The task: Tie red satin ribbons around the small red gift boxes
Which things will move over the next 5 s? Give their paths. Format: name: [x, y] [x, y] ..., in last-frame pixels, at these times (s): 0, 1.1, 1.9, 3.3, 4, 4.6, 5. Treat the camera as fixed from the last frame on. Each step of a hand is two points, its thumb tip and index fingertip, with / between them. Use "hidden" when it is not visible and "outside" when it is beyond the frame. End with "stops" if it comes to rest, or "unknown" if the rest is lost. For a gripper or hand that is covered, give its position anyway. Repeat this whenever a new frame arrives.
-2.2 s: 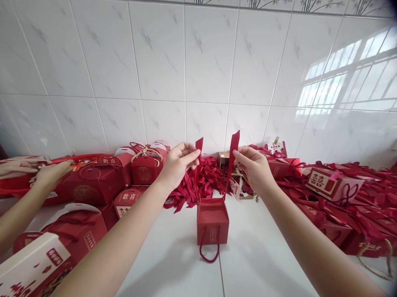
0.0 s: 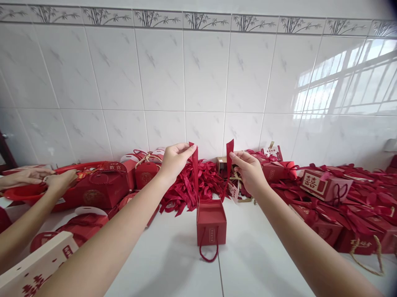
red satin ribbon: [226, 183] [225, 178] [210, 175] [211, 209] [211, 208] [211, 210] [213, 211]
left hand: [197, 145]/[198, 151] [210, 154]/[206, 146] [208, 173]/[206, 163] [162, 221]/[168, 218] [205, 210]/[198, 208] [204, 211]/[195, 207] [198, 207]/[190, 212]
right hand: [231, 154]/[231, 157] [222, 158]/[222, 160] [214, 173]/[211, 175] [266, 207]/[266, 211] [218, 205]/[227, 213] [225, 208]/[237, 215] [230, 211]/[240, 214]

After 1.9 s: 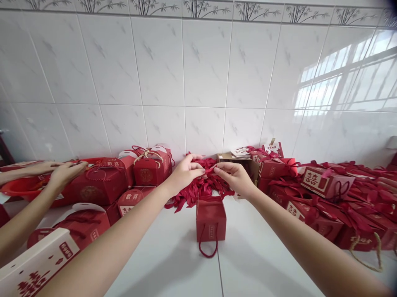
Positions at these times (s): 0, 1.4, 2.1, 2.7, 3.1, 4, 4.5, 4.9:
red satin ribbon: [210, 172] [211, 205] [211, 204] [211, 207] [213, 208] [222, 202] stops
left hand: [208, 170]/[206, 159] [161, 217]/[167, 214] [204, 207]/[198, 205] [204, 208]/[194, 203] [197, 203]/[190, 209] [219, 205]/[220, 204] [215, 207]/[216, 208] [222, 212]/[223, 203]
right hand: [215, 169]/[211, 171] [266, 204]/[266, 208] [217, 202]/[227, 210] [225, 205]/[237, 212] [230, 208]/[240, 211] [239, 196]/[237, 202] [223, 209]/[222, 209] [230, 205]/[229, 203]

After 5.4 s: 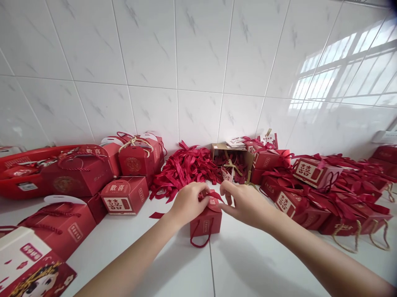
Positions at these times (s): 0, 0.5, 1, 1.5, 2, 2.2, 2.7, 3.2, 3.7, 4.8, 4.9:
red satin ribbon: [211, 196] [209, 191] [208, 192] [206, 192] [204, 191] [205, 193] [206, 192] [204, 196] [206, 195] [206, 198] [202, 202]
left hand: [208, 196]/[210, 195] [200, 188]/[204, 181] [200, 196]/[194, 190] [198, 198]/[186, 203] [208, 174]/[217, 174] [209, 190]/[206, 188] [205, 195]/[200, 195] [200, 197]/[200, 197] [202, 195]/[201, 197] [203, 196]/[203, 197] [201, 198]/[202, 199]
right hand: [221, 203]/[224, 198] [212, 195]/[215, 197] [207, 191]/[205, 194] [207, 194]/[207, 197] [203, 200]/[205, 205] [205, 195]/[206, 205] [207, 192]/[208, 204] [207, 198]/[203, 195] [209, 197]/[206, 200] [211, 196]/[208, 185] [211, 201]/[208, 186]

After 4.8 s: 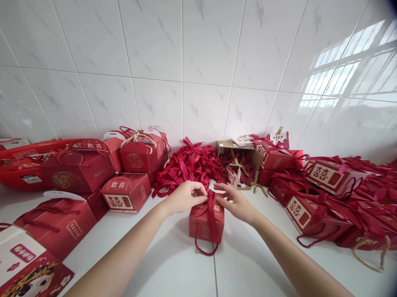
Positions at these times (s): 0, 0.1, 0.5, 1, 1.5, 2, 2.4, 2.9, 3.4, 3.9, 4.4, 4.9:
small red gift box with cord handle: [207, 221] [204, 226] [205, 229] [204, 230] [201, 230] [201, 230] [202, 230] [203, 230] [203, 228] [204, 228] [203, 230] [202, 235]
red satin ribbon: [211, 200] [206, 204] [207, 206] [205, 208] [198, 214] [196, 214] [196, 213] [197, 213] [203, 207] [205, 207] [205, 208] [204, 210]
left hand: [208, 199]/[207, 200] [205, 201]/[206, 201] [201, 205]/[203, 205] [200, 205]/[204, 207] [200, 197]/[202, 197] [197, 208]/[199, 204] [200, 206]/[196, 205] [210, 200]/[204, 203] [210, 200]/[204, 201] [208, 208]/[202, 206] [209, 206]/[205, 206] [207, 203]/[202, 205]
right hand: [217, 198]/[213, 185] [217, 204]/[213, 187] [221, 207]/[222, 214] [211, 206]/[204, 198] [211, 216]/[194, 215] [211, 215]/[194, 215] [210, 214]/[194, 215] [211, 212]/[196, 214] [216, 201]/[218, 209] [221, 198]/[221, 202] [214, 204]/[216, 206] [214, 208]/[219, 212]

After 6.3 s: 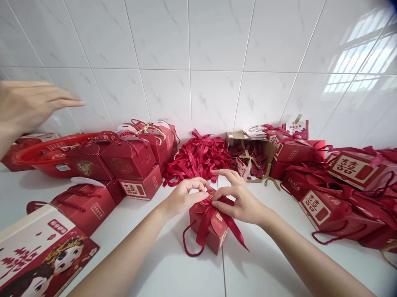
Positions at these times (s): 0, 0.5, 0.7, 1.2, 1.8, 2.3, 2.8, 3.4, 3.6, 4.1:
small red gift box with cord handle: [210, 224] [210, 224] [210, 223] [212, 222] [343, 161] [337, 172] stops
red satin ribbon: [211, 200] [211, 203] [212, 201] [215, 202] [349, 136] [335, 152] stops
left hand: [209, 196]/[205, 203] [207, 197]/[200, 204] [205, 185]/[211, 195] [198, 182]/[199, 185] [206, 193]/[203, 193] [204, 198]/[203, 196] [204, 199]/[200, 190] [203, 205]/[209, 196] [205, 205]/[208, 193] [211, 217]/[216, 197]
right hand: [215, 204]/[213, 204] [216, 204]/[214, 207] [219, 197]/[213, 199] [216, 202]/[216, 203] [345, 128]/[343, 132] [274, 134]/[272, 121] [215, 187]/[211, 182] [208, 204]/[202, 202] [210, 207]/[207, 204] [204, 190]/[208, 202]

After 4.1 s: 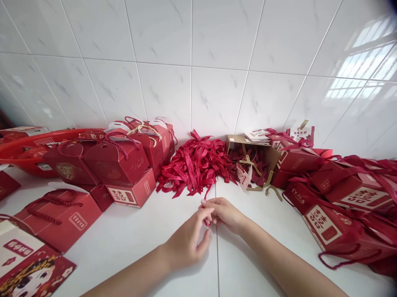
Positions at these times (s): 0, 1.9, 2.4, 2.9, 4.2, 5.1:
red satin ribbon: [206, 200] hidden hidden hidden [222, 224] [250, 200]
small dark red gift box with gold lettering: [117, 163] [120, 163] [158, 182] [196, 202] [196, 205] [212, 211]
left hand: [208, 232]/[214, 211] [127, 156]/[100, 151] unknown

